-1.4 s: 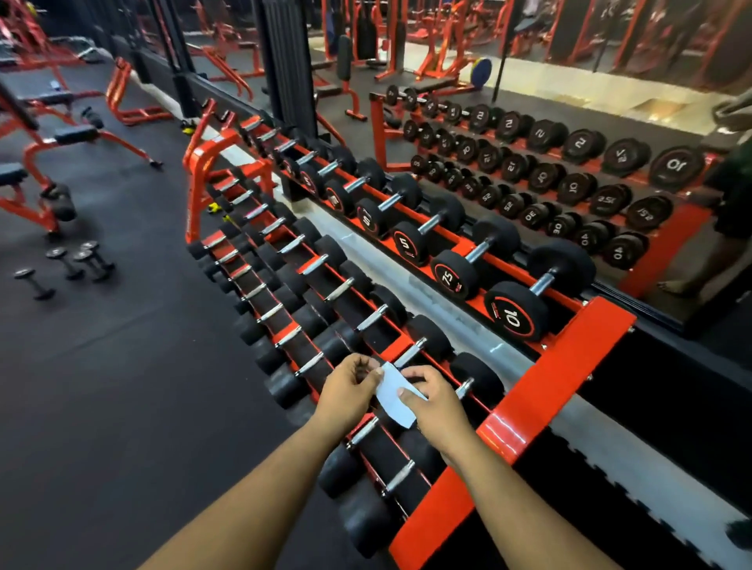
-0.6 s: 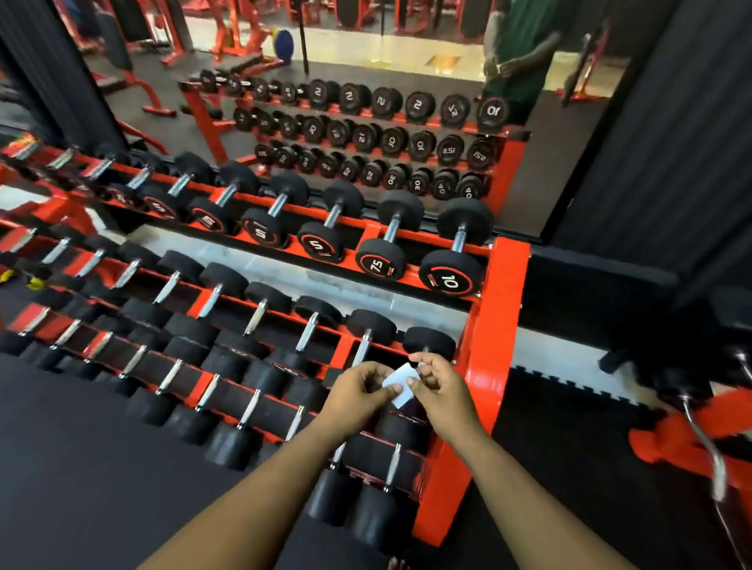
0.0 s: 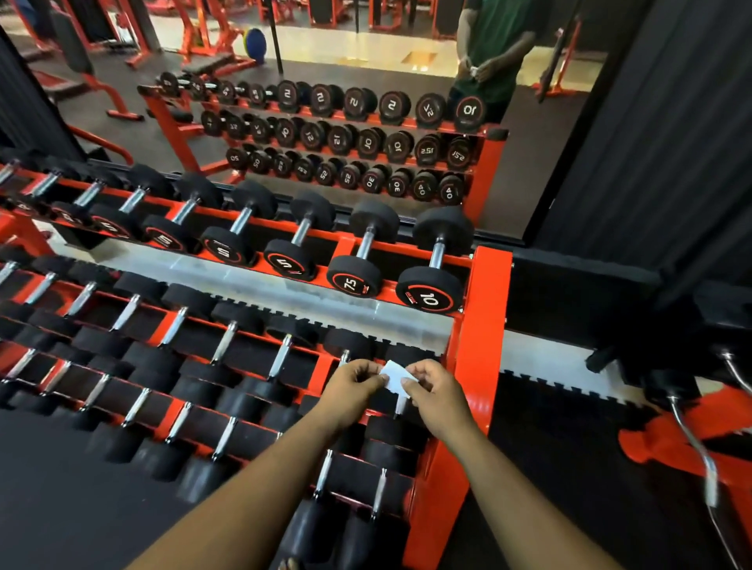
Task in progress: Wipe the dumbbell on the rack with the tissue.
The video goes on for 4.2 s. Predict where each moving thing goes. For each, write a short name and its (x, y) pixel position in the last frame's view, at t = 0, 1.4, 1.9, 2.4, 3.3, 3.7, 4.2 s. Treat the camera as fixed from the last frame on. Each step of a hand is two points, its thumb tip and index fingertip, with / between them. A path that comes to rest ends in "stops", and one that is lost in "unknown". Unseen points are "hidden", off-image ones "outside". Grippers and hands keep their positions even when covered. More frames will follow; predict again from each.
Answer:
white tissue: (397, 378) (413, 403) (412, 398) (413, 384) (407, 389) (403, 405) (407, 396)
left hand: (382, 380)/(386, 380) (395, 414)/(377, 406) (416, 431)/(365, 410) (412, 434)/(368, 407) stops
right hand: (404, 382)/(403, 374) (413, 394)/(417, 400) (408, 393)/(407, 390) (405, 386)/(405, 380) (397, 389)/(400, 388) (395, 401)/(394, 402) (400, 390)/(398, 391)

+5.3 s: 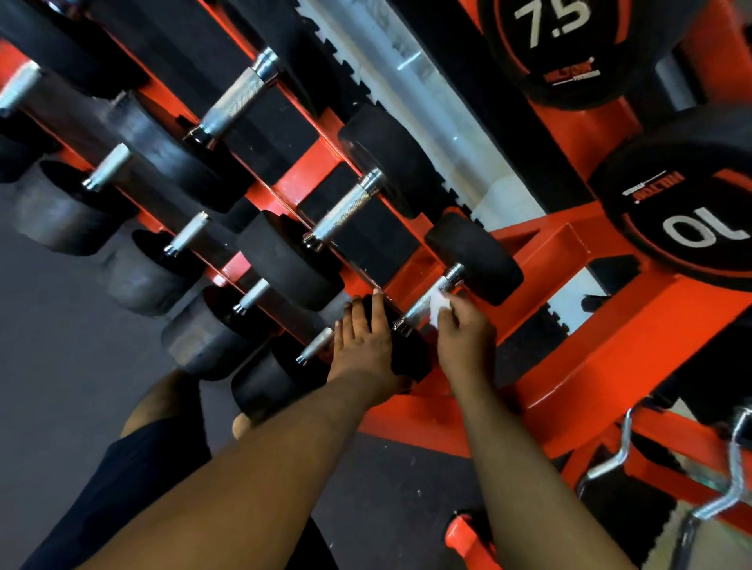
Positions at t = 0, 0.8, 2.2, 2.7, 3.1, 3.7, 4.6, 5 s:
white tissue: (438, 306) hidden (431, 310) (430, 303) (356, 220) (313, 223) hidden hidden
left hand: (416, 379)/(370, 287) (411, 381)/(369, 289) (414, 379)/(370, 286) (404, 370)/(369, 284) (342, 289)/(274, 205) (325, 295)/(253, 205) stops
right hand: (442, 312)/(435, 302) (453, 319)/(442, 275) (425, 295)/(428, 286) (432, 315)/(435, 294) (367, 238)/(359, 210) (344, 266)/(312, 223) (325, 251)/(298, 218) (353, 228)/(340, 181)

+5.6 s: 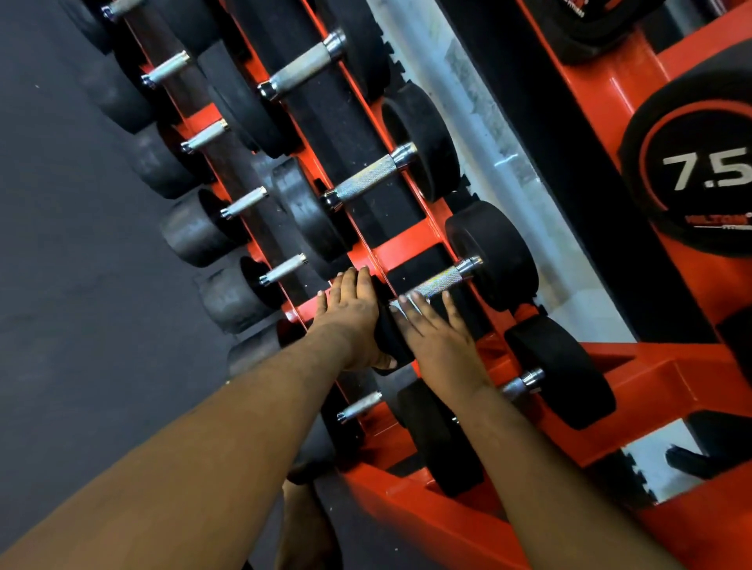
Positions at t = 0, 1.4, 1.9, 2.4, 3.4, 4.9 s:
white tissue: (403, 303) hidden (423, 294) (457, 286) (415, 291) (427, 282)

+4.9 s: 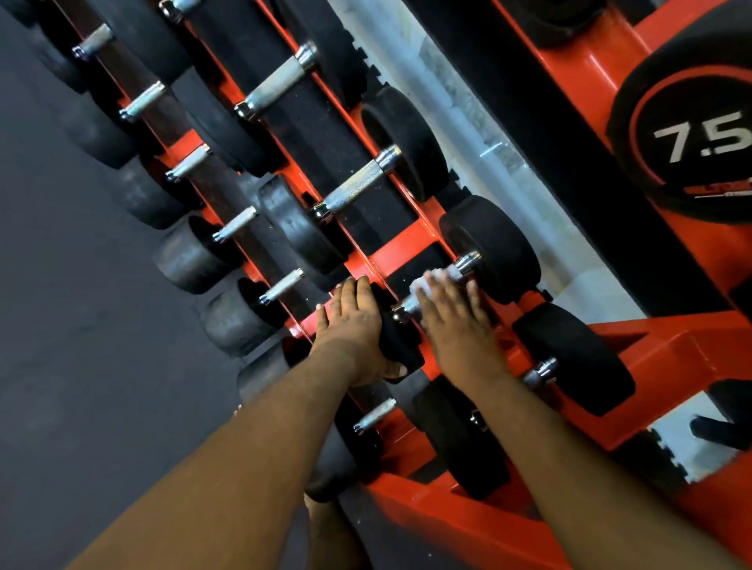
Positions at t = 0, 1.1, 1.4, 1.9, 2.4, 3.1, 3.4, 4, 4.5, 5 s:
white tissue: (428, 283) (409, 307) (449, 329) (416, 296) (417, 291) (357, 179) (346, 184) hidden hidden hidden
left hand: (404, 372)/(356, 273) (402, 370)/(357, 271) (403, 369)/(356, 271) (403, 369)/(355, 270) (372, 324)/(334, 237) (329, 252)/(293, 155) (324, 252)/(293, 155) (325, 252)/(292, 154) (322, 256)/(287, 152) (324, 256)/(276, 158)
right hand: (437, 325)/(423, 280) (427, 346)/(403, 312) (457, 332)/(449, 312) (418, 293)/(417, 290) (419, 289)/(416, 270) (370, 221)/(348, 175) (367, 221)/(341, 174) (342, 237)/(327, 203) (376, 213)/(360, 168) (362, 210)/(343, 167)

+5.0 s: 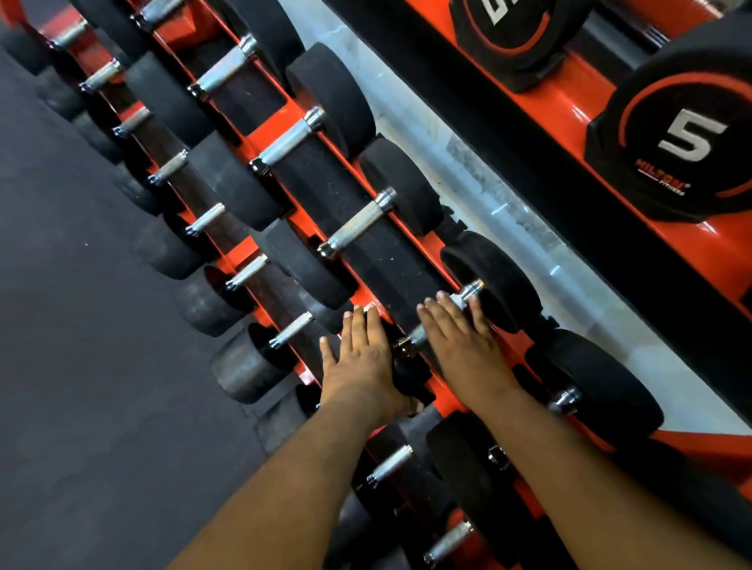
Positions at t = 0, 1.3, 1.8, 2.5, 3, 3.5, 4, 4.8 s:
white tissue: hidden (461, 317) (446, 319) (418, 341) (433, 350) (404, 329) (437, 307) (410, 334)
right hand: (447, 343)/(425, 301) (461, 297)/(448, 295) (445, 304)/(436, 302) (409, 334)/(412, 336) (420, 353)/(413, 352) (425, 368)/(400, 338) (454, 341)/(441, 295) (429, 366)/(407, 340)

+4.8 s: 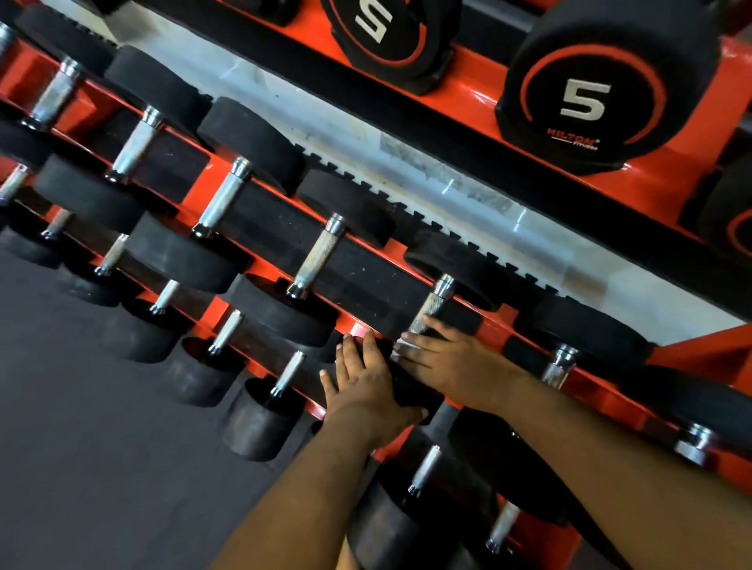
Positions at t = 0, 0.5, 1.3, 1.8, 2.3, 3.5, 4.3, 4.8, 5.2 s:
white tissue: (401, 346) (438, 325) (424, 353) (381, 315) (303, 275) (295, 263) (308, 284) (329, 252) (334, 246)
left hand: (424, 409)/(363, 325) (428, 409)/(359, 323) (424, 408)/(359, 325) (346, 363)/(291, 295) (310, 325)/(248, 258) (306, 334)/(259, 256) stops
right hand: (428, 370)/(400, 352) (427, 321)/(425, 311) (411, 350)/(411, 350) (383, 320)/(370, 301) (319, 302)/(294, 281) (318, 275)/(295, 257) (305, 283)/(292, 277) (313, 234)/(319, 237) (321, 226)/(322, 230)

